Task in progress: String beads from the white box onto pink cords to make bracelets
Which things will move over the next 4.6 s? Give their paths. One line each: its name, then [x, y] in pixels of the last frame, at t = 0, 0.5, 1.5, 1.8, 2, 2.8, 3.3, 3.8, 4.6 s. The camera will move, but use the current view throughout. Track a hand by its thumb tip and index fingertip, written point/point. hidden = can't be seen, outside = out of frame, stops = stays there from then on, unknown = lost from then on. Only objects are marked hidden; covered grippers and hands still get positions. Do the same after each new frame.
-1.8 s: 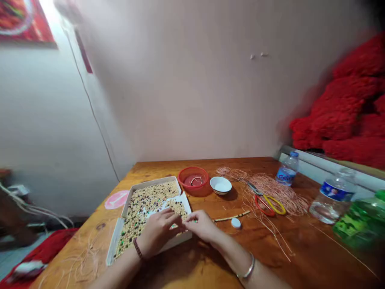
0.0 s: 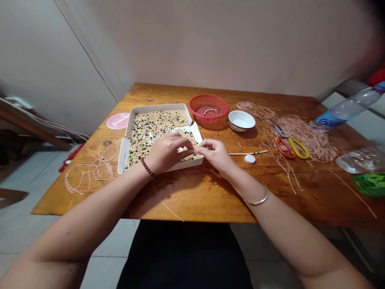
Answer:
right hand: [195, 148]/[197, 151] [193, 150]/[192, 154] [199, 148]/[204, 152] [199, 148]/[205, 152] [200, 148]/[205, 152] [201, 148]/[206, 151] [202, 146]/[207, 150] [199, 149]/[204, 153] [204, 130]/[198, 144]

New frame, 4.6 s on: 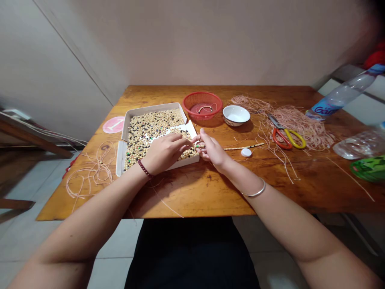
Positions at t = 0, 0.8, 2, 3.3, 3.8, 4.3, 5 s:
left hand: [188, 148]/[190, 146] [185, 138]/[182, 139] [190, 147]/[190, 145] [186, 143]/[183, 145] [182, 140]/[183, 140] [186, 143]/[191, 141] [185, 141]/[185, 140]
right hand: [197, 128]/[193, 142] [194, 137]/[193, 141] [191, 139]/[192, 151] [197, 141]/[203, 149] [200, 139]/[204, 147] [199, 140]/[204, 149] [201, 138]/[207, 147]

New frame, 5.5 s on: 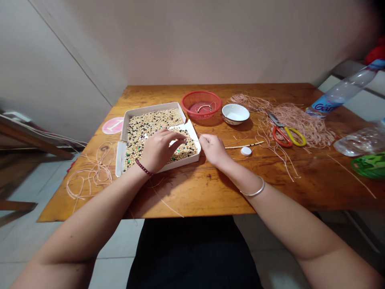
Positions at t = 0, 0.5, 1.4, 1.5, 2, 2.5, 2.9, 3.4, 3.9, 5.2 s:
left hand: [184, 141]/[184, 140] [186, 143]/[187, 141] [185, 142]/[182, 131] [184, 142]/[182, 131] [188, 146]/[184, 142] [181, 142]/[182, 141] [176, 138]/[177, 138] [171, 136]/[173, 136] [179, 143]/[182, 143] [184, 147]/[179, 145]
right hand: [200, 138]/[206, 146] [199, 138]/[205, 147] [199, 138]/[205, 146] [199, 138]/[204, 146] [197, 140]/[202, 148] [197, 140]/[199, 148] [195, 128]/[194, 142] [194, 130]/[193, 145] [194, 132]/[190, 137] [190, 137]/[186, 141]

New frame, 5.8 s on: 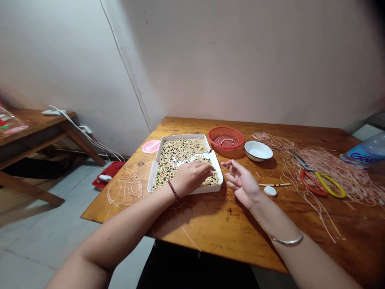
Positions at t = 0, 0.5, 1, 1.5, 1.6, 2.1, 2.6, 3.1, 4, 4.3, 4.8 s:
pink cord strung with beads: [265, 185] [263, 185] [258, 185] [253, 184] stops
left hand: [212, 174]/[211, 171] [205, 170]/[215, 169] [210, 175]/[218, 175] [211, 176]/[219, 176] [211, 176]/[220, 176] [211, 175]/[219, 174] [208, 163]/[209, 161] [211, 162]/[210, 160] [212, 162]/[210, 165] stops
right hand: [230, 160]/[228, 164] [228, 163]/[224, 165] [222, 168]/[220, 165] [218, 165]/[212, 171] [219, 165]/[212, 170] [219, 168]/[219, 177] [218, 169]/[217, 174] [215, 167]/[216, 173] [217, 165]/[217, 172] [217, 166]/[218, 171] [216, 167]/[216, 174]

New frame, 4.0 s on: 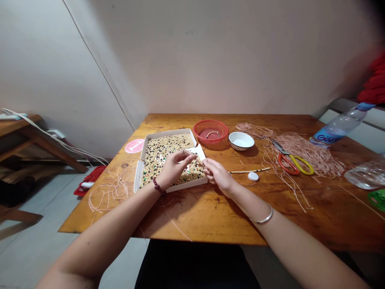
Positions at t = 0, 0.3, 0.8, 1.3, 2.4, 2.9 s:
pink cord strung with beads: [238, 172] [238, 172] [237, 172] [238, 172] [247, 171] [255, 172]
left hand: [196, 157]/[196, 160] [196, 156]/[196, 158] [195, 155]/[194, 159] [199, 163]/[199, 161] [177, 143]/[174, 146] [166, 138]/[162, 143]
right hand: [201, 159]/[203, 166] [201, 161]/[204, 165] [201, 161]/[201, 169] [201, 162]/[200, 169] [209, 154]/[211, 160] [213, 162]/[214, 167]

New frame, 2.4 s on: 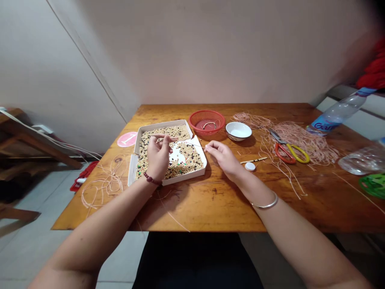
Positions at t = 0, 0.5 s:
pink cord strung with beads: [244, 162] [252, 162]
left hand: [170, 135]/[167, 138] [158, 130]/[154, 135]
right hand: [205, 146]/[207, 152] [209, 154]/[210, 159]

